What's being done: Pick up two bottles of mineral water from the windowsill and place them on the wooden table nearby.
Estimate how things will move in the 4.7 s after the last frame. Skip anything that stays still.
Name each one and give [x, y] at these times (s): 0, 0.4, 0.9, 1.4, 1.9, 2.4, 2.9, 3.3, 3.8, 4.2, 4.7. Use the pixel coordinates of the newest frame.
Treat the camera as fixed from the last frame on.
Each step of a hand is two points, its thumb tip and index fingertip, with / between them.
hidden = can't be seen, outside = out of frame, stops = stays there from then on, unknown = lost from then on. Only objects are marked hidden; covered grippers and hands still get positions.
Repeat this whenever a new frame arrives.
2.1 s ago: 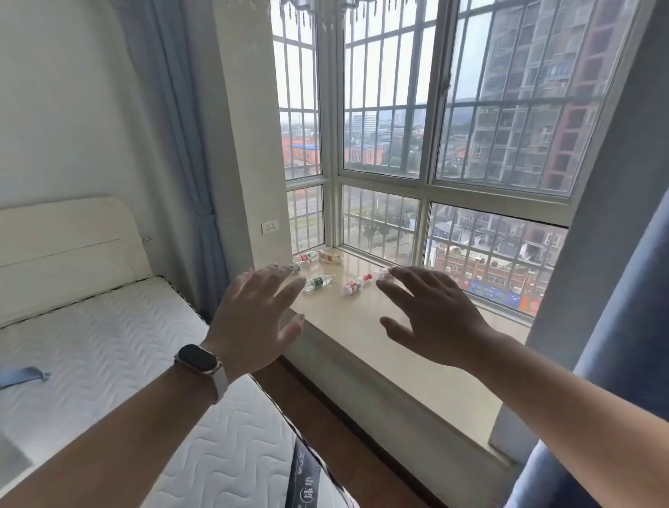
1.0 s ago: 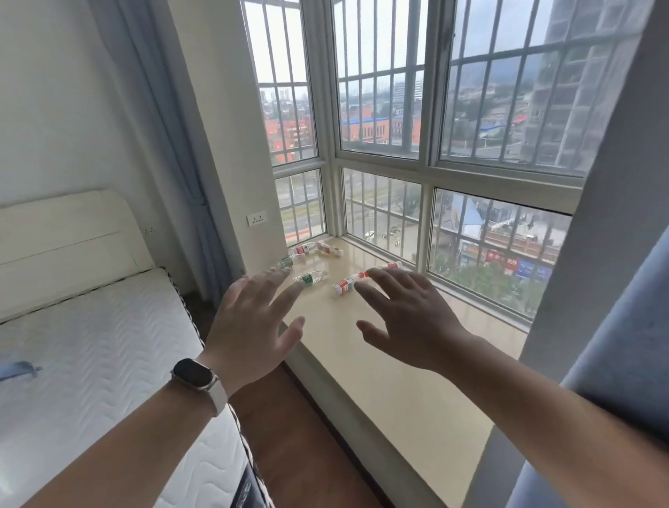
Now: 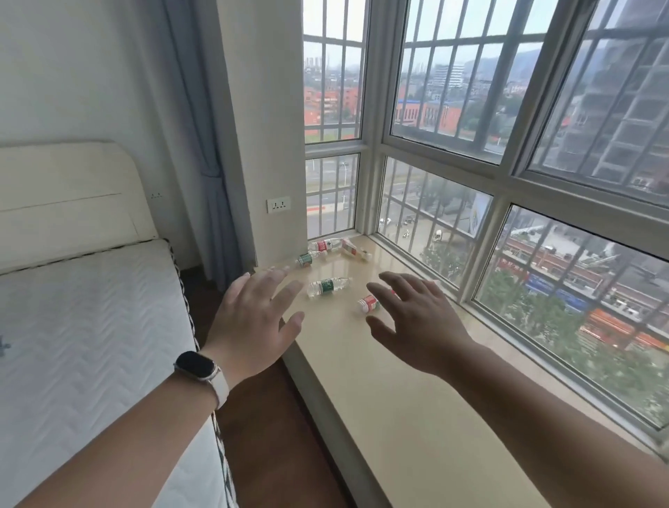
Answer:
left hand: [297, 314]/[294, 288] [286, 275]/[283, 258] [288, 232]/[282, 220] [250, 222]/[248, 213] [213, 207]/[214, 201] [230, 198]/[231, 193] [263, 187]/[264, 186] [284, 187]/[286, 186] [310, 199]/[315, 200] [312, 231]/[316, 236] [307, 256]/[309, 254]
right hand: [372, 319]/[376, 290] [349, 284]/[351, 266] [329, 235]/[329, 224] [288, 221]/[290, 215] [243, 204]/[248, 199] [253, 200]/[258, 194] [281, 192]/[288, 190] [302, 191]/[308, 192] [325, 211]/[335, 217] [333, 242]/[343, 246] [325, 273]/[336, 276]

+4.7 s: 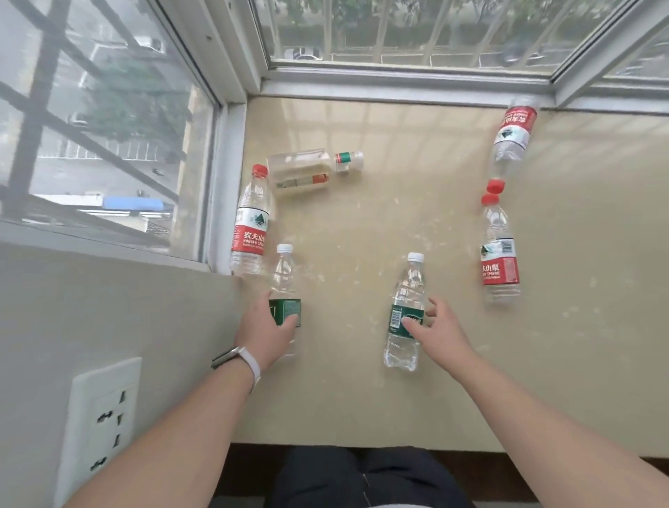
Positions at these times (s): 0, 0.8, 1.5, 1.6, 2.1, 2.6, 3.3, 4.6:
green-label water bottle: [284, 305] [304, 298] [312, 280] [317, 277] [564, 336] outside hidden hidden
green-label water bottle: [406, 315] [401, 317] [479, 311] [513, 307] outside outside hidden hidden
left hand: [293, 317]/[270, 294] [317, 308]/[305, 298] [335, 313]/[316, 279] [345, 317]/[323, 278] [666, 498]/[642, 345] outside unknown
right hand: [404, 323]/[422, 302] [390, 315]/[406, 307] [463, 329]/[501, 281] [494, 333]/[537, 273] outside unknown

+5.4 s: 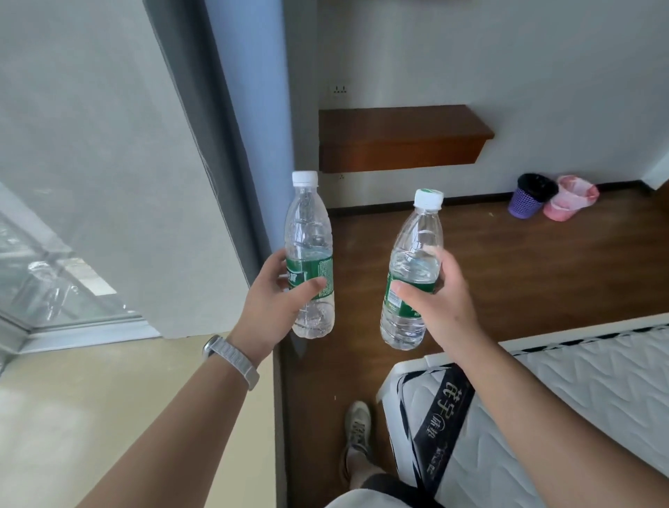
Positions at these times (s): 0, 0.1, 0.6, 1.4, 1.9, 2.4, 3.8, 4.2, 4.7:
green-label water bottle: [309, 262] [316, 240] [376, 146] [379, 102] [380, 76] [399, 69] [383, 67] [371, 74] [365, 80]
green-label water bottle: [413, 274] [412, 253] [443, 165] [434, 117] [427, 84] [443, 80] [418, 62] [400, 64] [384, 74]
left hand: [322, 278]/[308, 250] [328, 255]/[314, 230] [384, 161]/[372, 145] [385, 113]/[378, 99] [384, 84]/[380, 75] [403, 78]/[397, 69] [387, 75]/[379, 70] [377, 82]/[367, 79] [372, 89]/[361, 85]
right hand: [394, 286]/[418, 248] [394, 264]/[417, 230] [426, 174]/[448, 151] [421, 127]/[439, 113] [417, 90]/[433, 84] [433, 86]/[446, 78] [411, 69]/[417, 62] [395, 72]/[400, 66] [379, 79]/[385, 74]

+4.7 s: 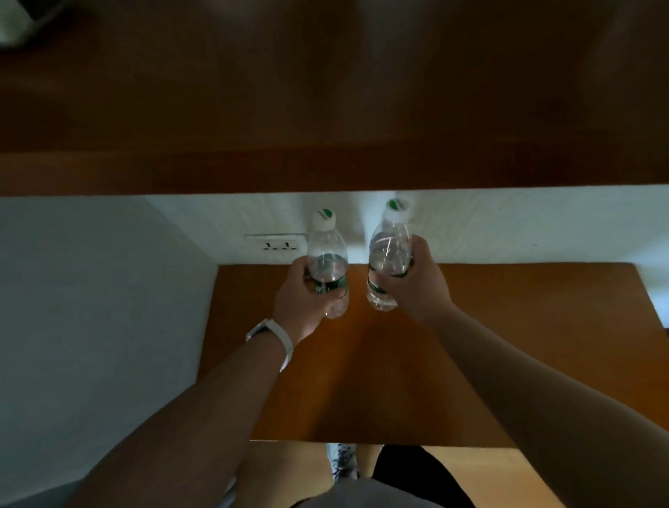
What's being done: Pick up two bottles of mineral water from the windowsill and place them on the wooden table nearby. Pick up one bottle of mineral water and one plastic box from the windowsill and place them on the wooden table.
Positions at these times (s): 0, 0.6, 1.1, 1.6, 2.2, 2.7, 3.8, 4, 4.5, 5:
green-label water bottle: [328, 267] [329, 253] [331, 254] [335, 249] [339, 251] [340, 256] [340, 256] [340, 256] [340, 256] hidden
green-label water bottle: [389, 260] [384, 253] [385, 254] [380, 248] [378, 250] [377, 254] [377, 254] [377, 254] [377, 254] hidden
left hand: [347, 292]/[323, 263] [350, 270]/[322, 243] [349, 280]/[325, 250] [351, 279]/[327, 252] [361, 276]/[328, 259] [338, 300]/[315, 264] [350, 431]/[305, 377] outside/[268, 458] outside unknown
right hand: [371, 275]/[398, 241] [367, 270]/[394, 233] [375, 285]/[391, 251] [363, 276]/[385, 251] [369, 284]/[391, 260] [396, 303]/[407, 267] [423, 397]/[383, 336] [384, 456]/[334, 390] outside unknown

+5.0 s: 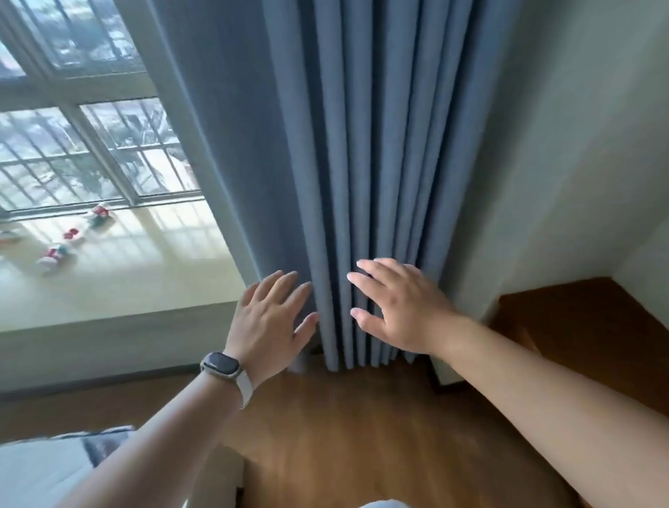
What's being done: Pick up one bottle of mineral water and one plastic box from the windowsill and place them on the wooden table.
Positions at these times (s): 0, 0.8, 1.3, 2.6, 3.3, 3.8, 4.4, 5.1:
left hand: [311, 314]/[303, 291] [116, 331]/[111, 316] [113, 255]/[97, 247] outside outside outside outside outside
right hand: [356, 312]/[358, 282] [157, 300]/[161, 280] [145, 217]/[138, 210] outside outside outside outside outside

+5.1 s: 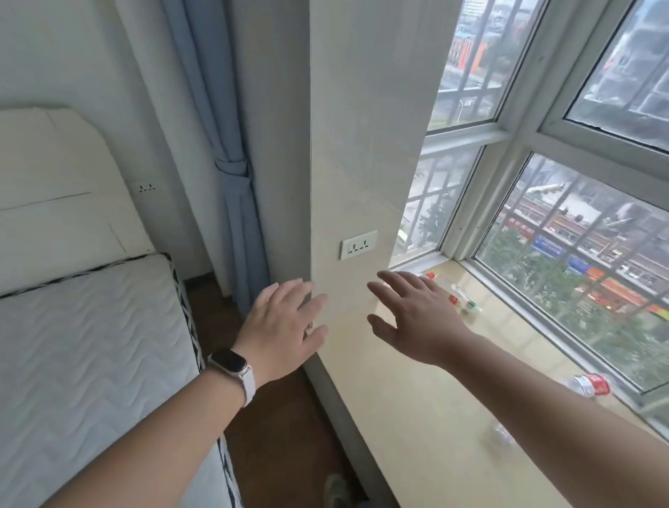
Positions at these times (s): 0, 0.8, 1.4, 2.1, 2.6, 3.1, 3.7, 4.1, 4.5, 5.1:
red-label water bottle: [421, 280] [421, 280] [421, 280] [415, 280] [413, 284] [418, 280] [440, 247] [456, 230] [459, 223] [448, 236]
clear box-shaped plastic container: [460, 301] [460, 301] [460, 301] [460, 301] [445, 291] [455, 295] [484, 275] [505, 253] [505, 252] [497, 275]
left hand: [321, 327]/[317, 304] [391, 262]/[388, 253] [435, 261]/[433, 256] [417, 284]/[411, 276] [414, 289]/[406, 282] [418, 288]/[415, 284] [443, 259]/[445, 244] [461, 243]/[459, 222] [460, 239]/[462, 213] [442, 248]/[454, 225]
right hand: [374, 319]/[378, 294] [428, 262]/[431, 257] [464, 266]/[468, 264] [452, 291]/[460, 284] [445, 292]/[455, 285] [450, 294]/[463, 291] [478, 270]/[491, 268] [496, 250]/[518, 243] [492, 242]/[526, 239] [481, 258]/[519, 260]

